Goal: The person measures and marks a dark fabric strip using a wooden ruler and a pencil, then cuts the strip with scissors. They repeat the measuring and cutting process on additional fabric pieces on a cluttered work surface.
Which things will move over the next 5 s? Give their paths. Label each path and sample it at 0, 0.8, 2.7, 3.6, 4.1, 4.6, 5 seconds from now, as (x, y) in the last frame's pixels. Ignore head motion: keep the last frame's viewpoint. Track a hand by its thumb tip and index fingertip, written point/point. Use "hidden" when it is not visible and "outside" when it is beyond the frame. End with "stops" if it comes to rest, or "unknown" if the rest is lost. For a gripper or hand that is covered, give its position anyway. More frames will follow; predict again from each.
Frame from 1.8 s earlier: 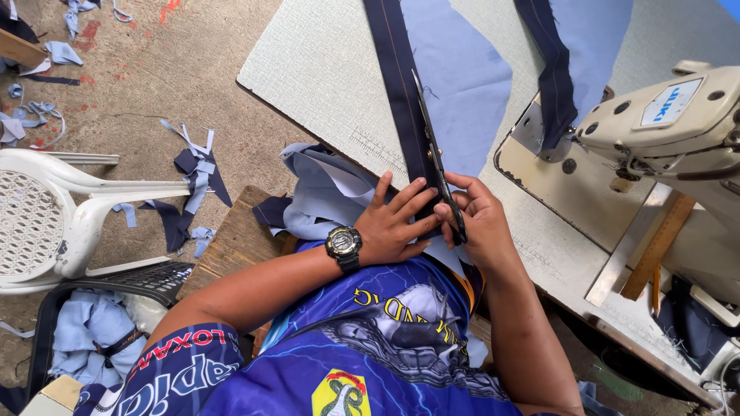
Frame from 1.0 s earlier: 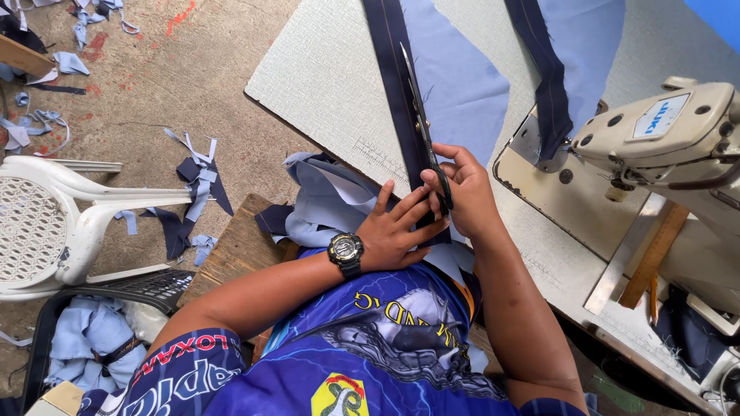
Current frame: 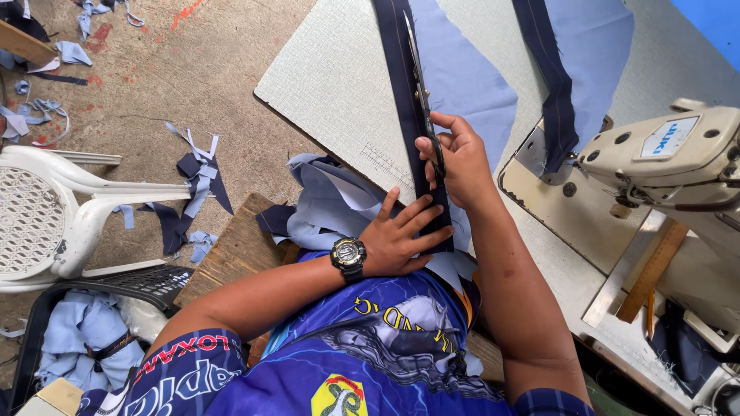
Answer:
large black-handled scissors: (421, 95) (414, 54) (598, 255) (657, 266) (657, 266) (657, 266) (637, 259)
light blue fabric piece with navy band: (449, 104) (447, 88) (502, 142) (428, 143) (591, 285) (634, 315) (634, 315)
light blue fabric piece with navy band: (576, 58) (576, 58) (576, 58) (576, 58) (576, 58) (513, 36) (434, 89)
left hand: (434, 254)/(452, 230) (432, 252)/(450, 230) outside (429, 236)/(444, 186) (515, 163)/(521, 138) (504, 82)/(495, 35) (436, 169)/(446, 140)
right hand: (421, 139)/(430, 118) (412, 94)/(421, 76) (558, 297)/(589, 277) (486, 276)/(512, 255) (664, 338)/(691, 316) (588, 315)/(592, 307) (566, 298)/(584, 276)

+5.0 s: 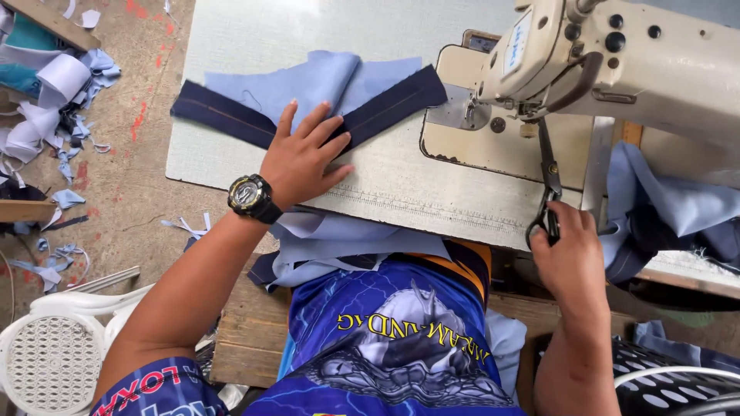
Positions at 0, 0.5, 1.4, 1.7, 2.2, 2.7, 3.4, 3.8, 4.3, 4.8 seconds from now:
large black-handled scissors: (552, 174) (545, 210) (442, 231) (455, 248) (448, 247) (435, 263) (418, 265) (418, 265) (409, 257) (425, 256)
light blue fabric piece with navy band: (314, 98) (317, 113) (306, 113) (302, 113) (308, 113) (306, 126) (305, 132) (304, 133) (307, 135) (324, 140)
left hand: (353, 168)/(347, 138) (366, 126)/(354, 72) unknown
right hand: (541, 233)/(552, 203) (549, 268)/(557, 231) (467, 292)/(471, 251) (479, 315)/(486, 264) (466, 306)/(470, 268) (467, 324)/(463, 283) (452, 319)/(446, 279) (451, 321)/(447, 281) (450, 314)/(442, 276) (462, 320)/(454, 282)

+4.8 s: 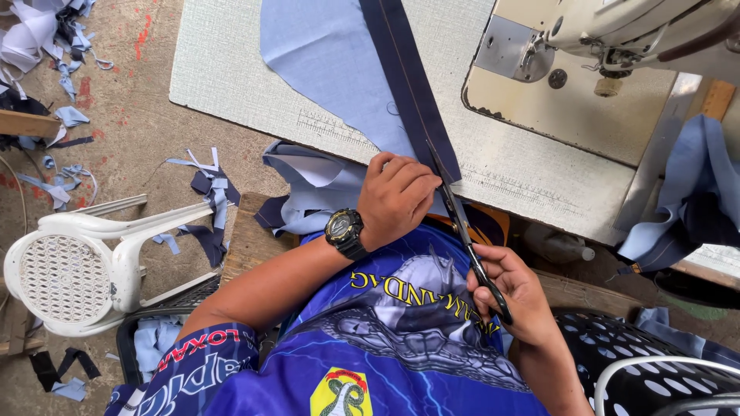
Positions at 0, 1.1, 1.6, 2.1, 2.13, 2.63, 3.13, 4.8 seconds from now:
large black-handled scissors: (459, 223) (474, 242) (477, 243) (481, 247) (481, 247) (475, 240) (482, 246) (484, 247)
light blue fabric piece with navy band: (353, 69) (393, 84) (393, 77) (391, 80) (392, 81) (393, 81) (396, 84) hidden
left hand: (432, 180)/(438, 181) (458, 133)/(486, 124) (451, 143)/(440, 108) (447, 172)/(444, 159) (447, 175)/(443, 162) (448, 179)/(446, 162) (456, 196)/(448, 172) unknown
right hand: (478, 290)/(473, 250) (489, 310)/(489, 266) (490, 311)/(491, 266) (492, 310)/(493, 268) (492, 310)/(493, 268) (485, 305)/(488, 265) (493, 309)/(495, 269) (495, 310)/(497, 268)

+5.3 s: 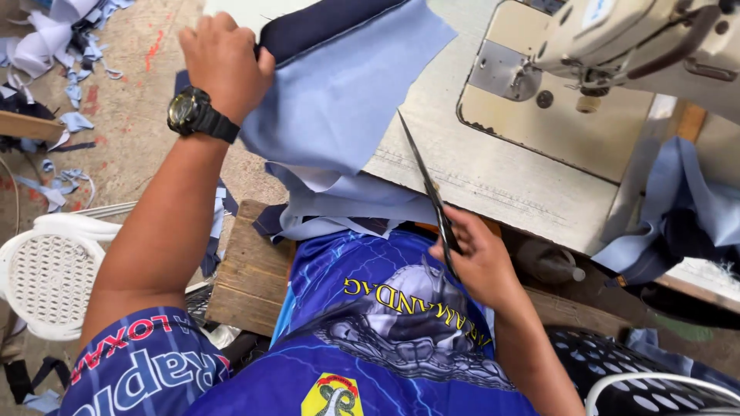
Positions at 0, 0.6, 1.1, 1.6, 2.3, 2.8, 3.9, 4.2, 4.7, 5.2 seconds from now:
large black-handled scissors: (432, 191) (455, 177) (477, 98) (435, 156) (481, 224) (482, 255) (460, 255) (463, 258) (454, 247) (456, 251)
light blue fabric piece with navy band: (335, 83) (425, 103) (444, 75) (367, 60) (408, 57) (412, 85) (414, 93) stops
left hand: (266, 50)/(247, 50) (415, 143)/(411, 103) (438, 4)/(412, 42) (309, 48)/(293, 57) (398, 81)/(378, 8) (412, 183)/(408, 187) (420, 189)/(422, 196) (422, 189)/(425, 195) (422, 200)/(425, 204) (421, 200)/(423, 203)
right hand: (435, 251)/(445, 209) (439, 188)/(453, 151) (455, 173)/(482, 117) (433, 211)/(447, 167) (475, 289)/(494, 244) (485, 324)/(498, 276) (473, 325)/(477, 278) (474, 326)/(479, 280) (469, 316)/(469, 270) (470, 320)/(473, 275)

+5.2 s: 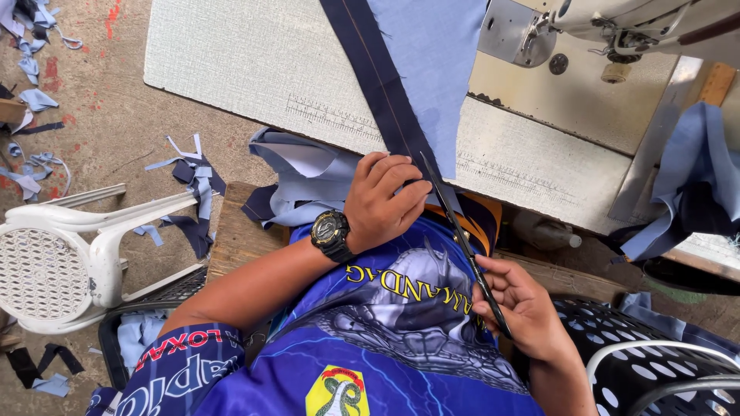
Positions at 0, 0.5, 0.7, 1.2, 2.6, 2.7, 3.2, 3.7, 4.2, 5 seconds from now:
large black-handled scissors: (460, 236) (451, 223) (451, 216) (441, 201) (410, 146) (408, 139) (395, 119) (387, 106) (374, 84) (354, 44)
light blue fabric piece with navy band: (413, 69) (414, 71) (413, 71) (414, 68) (406, 51) (405, 47) (391, 31) (385, 28) (382, 27) (379, 22)
left hand: (425, 186)/(426, 190) (427, 197)/(427, 198) (429, 200)/(426, 201) (430, 205)/(426, 208) (418, 213)/(415, 213) (417, 212)/(415, 214) (414, 215)/(409, 216) (412, 218)/(407, 218) (408, 217)/(403, 220) (406, 219)/(402, 220)
right hand: (476, 307)/(478, 260) (468, 295)/(470, 249) (466, 289)/(469, 243) (457, 274)/(460, 229) (423, 214)/(427, 172) (420, 207)/(424, 166) (410, 187)/(415, 148) (396, 170)/(401, 134) (378, 146)/(388, 111) (357, 104)/(369, 74)

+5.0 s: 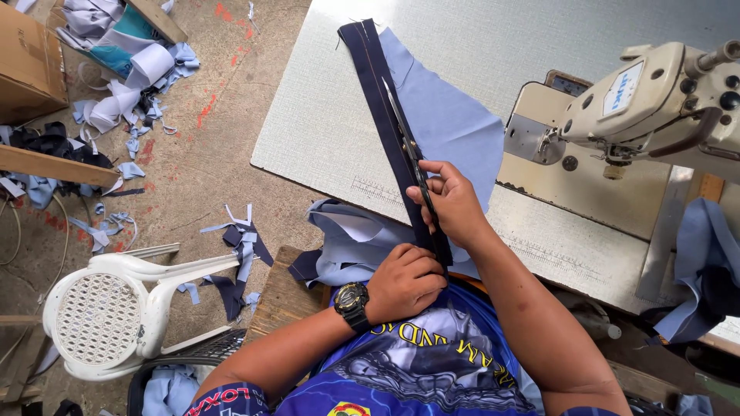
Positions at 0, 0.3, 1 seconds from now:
large black-handled scissors: (409, 148) (405, 138) (392, 105)
right hand: (409, 189)/(418, 168) (402, 178)/(412, 157) (388, 141)/(399, 124)

